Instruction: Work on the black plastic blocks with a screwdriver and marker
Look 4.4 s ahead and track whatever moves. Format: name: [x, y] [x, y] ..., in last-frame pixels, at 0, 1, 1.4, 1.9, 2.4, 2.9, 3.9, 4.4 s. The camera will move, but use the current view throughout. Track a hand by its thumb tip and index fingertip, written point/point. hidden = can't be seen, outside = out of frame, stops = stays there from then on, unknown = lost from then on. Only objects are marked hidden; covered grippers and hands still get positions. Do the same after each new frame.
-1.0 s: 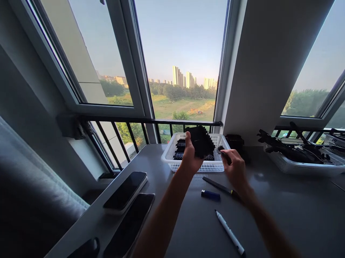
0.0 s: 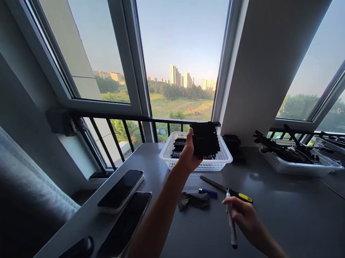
black plastic block: [205, 139] [207, 140] [207, 140] [207, 139] [205, 139] [205, 139] [213, 146] [214, 147]
white marker pen: [231, 218] [234, 138] [228, 142] [223, 144] [235, 141] [227, 150] [237, 144] [235, 142]
left hand: [192, 127]/[205, 131] [197, 129]/[210, 131] [195, 129]/[209, 129] [195, 129]/[209, 129] [192, 129]/[206, 129] [194, 129]/[208, 131] [202, 132]/[217, 136] [204, 133]/[218, 137]
right hand: [230, 209]/[223, 204] [220, 139]/[220, 145] [214, 145]/[217, 152] [211, 147]/[214, 155] [220, 144]/[220, 151] [214, 145]/[212, 146] [225, 135]/[223, 134] [224, 135]/[223, 132]

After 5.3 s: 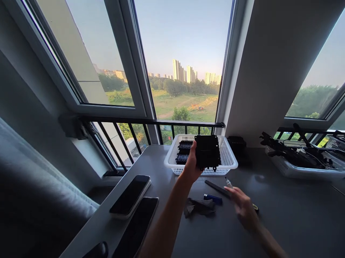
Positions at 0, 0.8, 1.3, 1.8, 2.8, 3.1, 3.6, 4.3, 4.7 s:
black plastic block: [208, 151] [210, 192] [188, 145] [187, 147] hidden hidden hidden hidden hidden
black plastic block: hidden hidden hidden hidden hidden hidden hidden [217, 152] [206, 144]
white marker pen: [234, 192] [237, 204] stops
left hand: [196, 142]/[208, 143] [209, 172]/[215, 183] [179, 143]/[178, 144] [177, 154]/[176, 152] [176, 170]/[178, 167] [188, 191]/[191, 187] [197, 204]/[198, 200] [208, 153]/[208, 150] [196, 146]/[196, 144]
right hand: [232, 200]/[224, 186] [220, 175]/[215, 175] [196, 143]/[196, 146] [193, 156]/[195, 156] [243, 159]/[238, 156] [245, 164]/[239, 158] [251, 165]/[245, 160] [224, 171]/[218, 161] [217, 202]/[208, 198]

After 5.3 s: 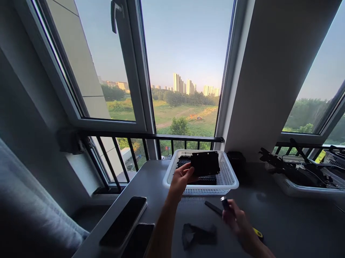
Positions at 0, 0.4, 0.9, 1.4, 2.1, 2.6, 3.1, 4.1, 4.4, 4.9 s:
black plastic block: [205, 163] [207, 163] [206, 163] [210, 163] [207, 163] [209, 163] [208, 163] [219, 168] [219, 167] [214, 166]
blue lighter: [227, 207] [232, 194] [228, 164] [232, 165] [227, 165] [230, 166] [224, 169] [208, 179] [208, 178] [215, 174]
left hand: [196, 167]/[195, 163] [198, 168]/[196, 163] [196, 168]/[195, 163] [200, 168]/[202, 164] [197, 166]/[195, 162] [201, 171]/[198, 162] [202, 170]/[198, 163] [207, 175]/[207, 172] [206, 176]/[206, 173] [205, 174]/[202, 171]
right hand: [225, 212]/[221, 213] [229, 199]/[226, 199] [221, 163]/[221, 161] [222, 162]/[224, 166] [219, 162]/[219, 165] [222, 162]/[221, 164] unknown

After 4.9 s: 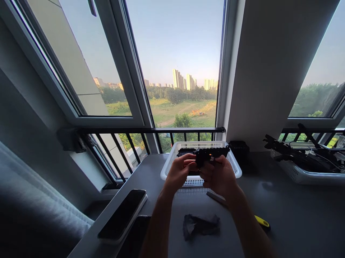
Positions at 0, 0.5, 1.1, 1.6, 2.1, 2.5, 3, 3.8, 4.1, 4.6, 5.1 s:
black plastic block: [211, 154] [206, 153] [213, 154] [200, 147] [209, 153] [205, 158] [205, 159] [207, 159] [202, 157] [206, 154] [207, 154]
blue lighter: [212, 163] [229, 160] [207, 163] [219, 159] [229, 155] [224, 156] [225, 156] [226, 155] [220, 158] [209, 164] [211, 164]
left hand: [200, 163]/[199, 160] [196, 160]/[195, 156] [201, 163]/[201, 160] [194, 156]/[190, 152] [206, 165]/[202, 156] [201, 160]/[198, 154] [202, 162]/[198, 156] [202, 162]/[198, 154] [197, 160]/[195, 154] [202, 163]/[198, 158] [203, 164]/[201, 159]
right hand: [214, 160]/[215, 168] [227, 155]/[227, 163] [210, 161]/[209, 170] unknown

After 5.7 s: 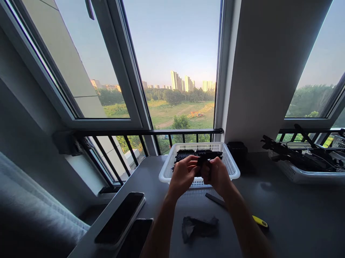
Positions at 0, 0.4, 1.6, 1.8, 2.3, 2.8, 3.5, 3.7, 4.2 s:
black plastic block: [208, 156] [206, 155] [196, 150] [199, 150] [202, 155] [199, 151] [210, 155] [211, 156] [208, 153]
blue lighter: [208, 165] [210, 163] [218, 157] [223, 156] [219, 159] [218, 176] [200, 167] [201, 168] [211, 163]
left hand: [201, 168]/[203, 161] [200, 167]/[202, 160] [197, 159]/[180, 151] [189, 153]/[184, 153] [193, 158]/[190, 154] [192, 157]/[187, 153] [202, 163]/[196, 160] [203, 164]/[197, 162] [199, 161]/[194, 158]
right hand: [210, 162]/[210, 169] [213, 160]/[212, 167] [203, 159]/[210, 157] [209, 156]/[215, 155] [210, 158]/[214, 154] [212, 157]/[211, 170] [203, 164]/[203, 174] [204, 165]/[205, 174] [212, 160]/[213, 169]

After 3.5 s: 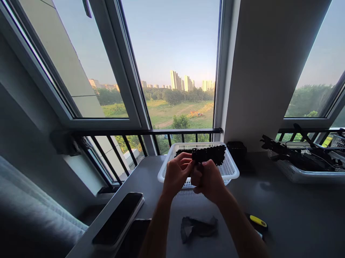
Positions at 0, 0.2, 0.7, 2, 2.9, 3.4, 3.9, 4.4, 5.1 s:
black plastic block: [209, 155] [210, 156] [207, 153] [196, 149] [198, 157] [204, 156] [204, 156] [189, 155] [205, 186]
blue lighter: [199, 167] [200, 168] [210, 163] [223, 157] [209, 162] [206, 165] [210, 162] [221, 159] [227, 185]
left hand: [200, 163]/[194, 160] [202, 164]/[196, 162] [197, 161]/[193, 158] [190, 157]/[181, 152] [199, 165]/[192, 161] [202, 169]/[196, 165] [200, 168]/[195, 165] [190, 157]/[186, 153] [191, 185]/[193, 183]
right hand: [202, 164]/[202, 174] [202, 165]/[203, 174] [211, 160]/[212, 169] [209, 154]/[215, 157] [211, 154]/[208, 163] [207, 162]/[207, 169] [210, 159]/[210, 167] [213, 155]/[214, 161] [216, 187]/[222, 186]

